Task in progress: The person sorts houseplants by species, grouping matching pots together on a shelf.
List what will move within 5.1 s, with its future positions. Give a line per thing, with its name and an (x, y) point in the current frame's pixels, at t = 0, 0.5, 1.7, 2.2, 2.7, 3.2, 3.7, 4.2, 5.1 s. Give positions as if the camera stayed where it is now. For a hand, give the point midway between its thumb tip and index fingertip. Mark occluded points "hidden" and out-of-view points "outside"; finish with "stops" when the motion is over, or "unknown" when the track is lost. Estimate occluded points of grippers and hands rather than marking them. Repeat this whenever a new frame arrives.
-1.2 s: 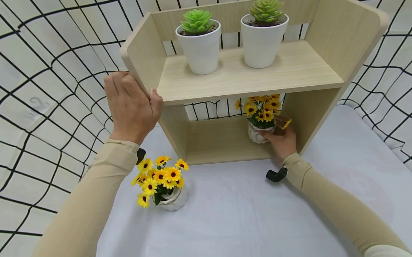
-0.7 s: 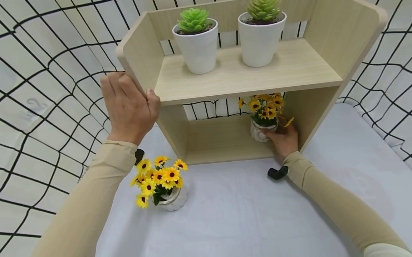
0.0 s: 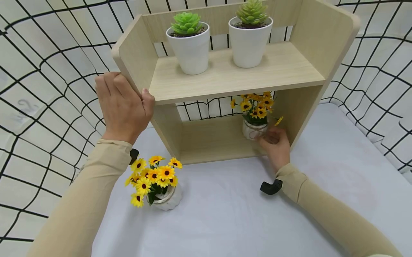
yellow sunflowers in a white pot: (158, 183) (158, 183) (158, 183) (157, 182) (158, 182) (162, 180) (181, 170) (203, 158) (214, 131)
right hand: (254, 135) (236, 151) (171, 181) (162, 185) (159, 187) (165, 184) (184, 174) (203, 161) (213, 138)

